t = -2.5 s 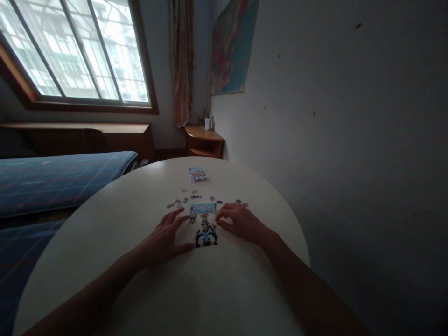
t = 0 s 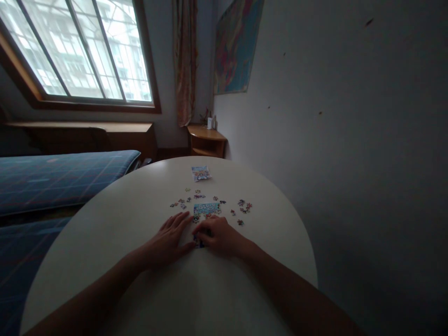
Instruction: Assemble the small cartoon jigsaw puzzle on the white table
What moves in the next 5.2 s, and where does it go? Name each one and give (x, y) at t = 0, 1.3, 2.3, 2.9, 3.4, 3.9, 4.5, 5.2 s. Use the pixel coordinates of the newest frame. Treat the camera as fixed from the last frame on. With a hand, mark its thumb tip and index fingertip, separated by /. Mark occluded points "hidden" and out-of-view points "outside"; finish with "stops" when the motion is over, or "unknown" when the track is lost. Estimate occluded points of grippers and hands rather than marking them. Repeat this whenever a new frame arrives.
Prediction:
dark multicolored edge puzzle piece: (223, 202) (223, 202) (223, 207) (224, 233) (223, 239) stops
left hand: (193, 243)/(194, 218) (194, 235)/(192, 215) (195, 234)/(195, 215) (208, 263)/(221, 248) (209, 262)/(224, 247) (209, 263)/(224, 247) (200, 234)/(205, 223) (197, 208)/(197, 197)
right hand: (198, 236)/(193, 236) (232, 205)/(228, 201) (228, 212)/(222, 210) (224, 235)/(221, 234) (224, 241)/(221, 241) (224, 242)/(222, 241) (234, 214)/(236, 202) (229, 201)/(233, 193)

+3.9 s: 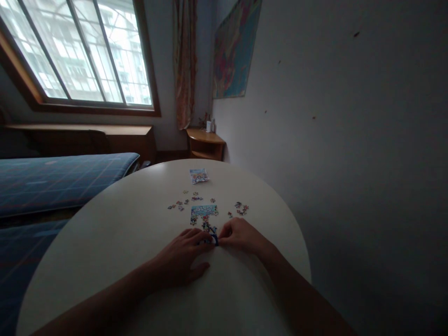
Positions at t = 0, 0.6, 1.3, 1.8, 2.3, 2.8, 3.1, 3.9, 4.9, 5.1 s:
left hand: (206, 264)/(221, 248) (197, 235)/(203, 225) (195, 210)/(195, 199) (190, 204)/(192, 198) (188, 206)/(190, 199) (188, 207)/(189, 199) (191, 210)/(194, 202) (209, 256)/(217, 252) (209, 257)/(210, 257) (210, 257)/(210, 256)
right hand: (221, 243)/(219, 243) (231, 216)/(233, 205) (227, 203)/(231, 195) (237, 200)/(234, 196) (241, 201)/(236, 198) (244, 202)/(237, 199) (236, 205)/(237, 205) (247, 204)/(243, 202) (244, 203)/(241, 199) (239, 204)/(237, 199)

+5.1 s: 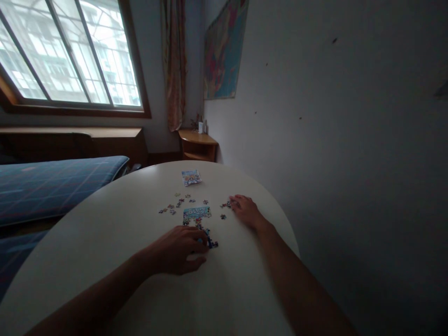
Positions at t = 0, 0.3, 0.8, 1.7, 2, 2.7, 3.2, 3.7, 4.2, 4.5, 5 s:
small reddish puzzle piece: hidden hidden hidden (228, 212) (226, 212) (202, 216) (199, 216) (196, 224) (198, 220) (204, 218) (199, 223)
small patterned edge puzzle piece: hidden hidden hidden (171, 213) (186, 222) (197, 218) (195, 217) (192, 225) (184, 225) (184, 228) (186, 232)
left hand: (203, 260)/(203, 259) (202, 260)/(203, 259) (202, 260)/(204, 258) (194, 238)/(197, 241) (188, 224)/(188, 228) (197, 220)/(199, 219) (196, 215)/(195, 221) (194, 228)/(192, 229) (181, 226)/(182, 229) (183, 229)/(187, 232) (184, 232)/(190, 234)
right hand: (232, 204)/(230, 199) (227, 210)/(226, 204) (228, 212)/(226, 203) (229, 213)/(228, 211) (227, 213)/(226, 211) (203, 216)/(203, 215) (201, 218)/(199, 214) (198, 227)/(195, 224) (202, 222)/(198, 219) (206, 220)/(203, 218) (202, 226)/(200, 224)

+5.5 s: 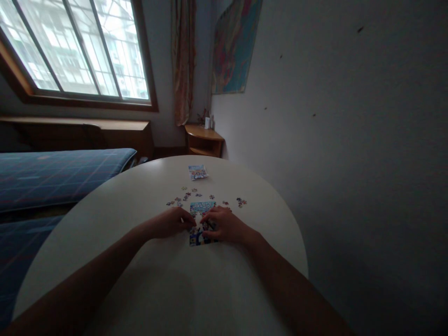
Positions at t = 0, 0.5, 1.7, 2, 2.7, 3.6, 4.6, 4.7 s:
left hand: (191, 227)/(195, 231) (192, 226)/(190, 229) (190, 225)/(186, 228) (187, 223)/(184, 225) (171, 205)/(172, 198) (166, 205)/(172, 203) (196, 195)/(197, 194) (196, 195)/(196, 195)
right hand: (204, 236)/(201, 225) (203, 233)/(201, 224) (202, 233)/(195, 225) (202, 234)/(196, 229) (201, 237)/(196, 224) (234, 207)/(233, 198) (231, 209)/(230, 202) (231, 209)/(230, 203)

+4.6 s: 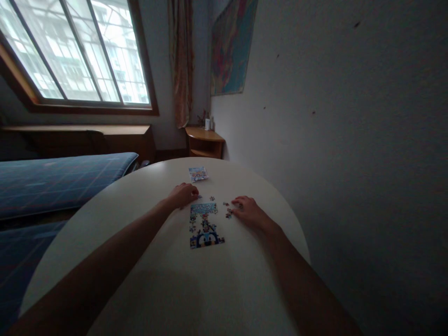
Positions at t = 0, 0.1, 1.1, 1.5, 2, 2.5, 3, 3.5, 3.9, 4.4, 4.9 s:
small blue and white puzzle piece: (199, 197) (200, 197) (195, 221) (193, 228) (194, 228) (194, 228) (194, 229) (193, 228) (193, 226) stops
left hand: (197, 197)/(198, 196) (197, 197)/(197, 197) (193, 219)/(192, 222) (191, 229)/(191, 233) (192, 229)/(192, 233) (191, 229)/(192, 231) (192, 231)/(192, 232) (190, 233)/(192, 237) (191, 237)/(192, 241) (185, 229)/(191, 225) (187, 232)/(193, 232)
right hand: (232, 210)/(231, 204) (232, 211)/(231, 204) (229, 209)/(226, 204) (203, 232)/(197, 226) (201, 240)/(193, 231) (200, 242)/(193, 235) (201, 242)/(193, 234) (201, 243)/(194, 236) stops

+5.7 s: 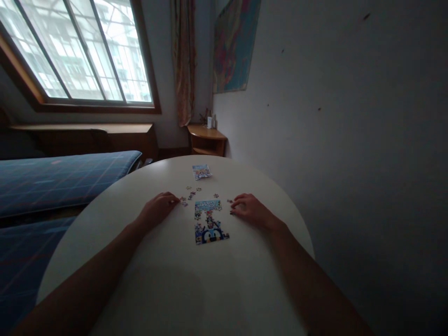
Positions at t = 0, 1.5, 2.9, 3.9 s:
small dark puzzle piece: (190, 198) (190, 198) (187, 200) (207, 197)
left hand: (176, 202)/(179, 203) (186, 202)/(191, 200) (186, 203)/(188, 201) (205, 199)/(204, 198)
right hand: (233, 211)/(232, 207) (236, 206)/(234, 204) stops

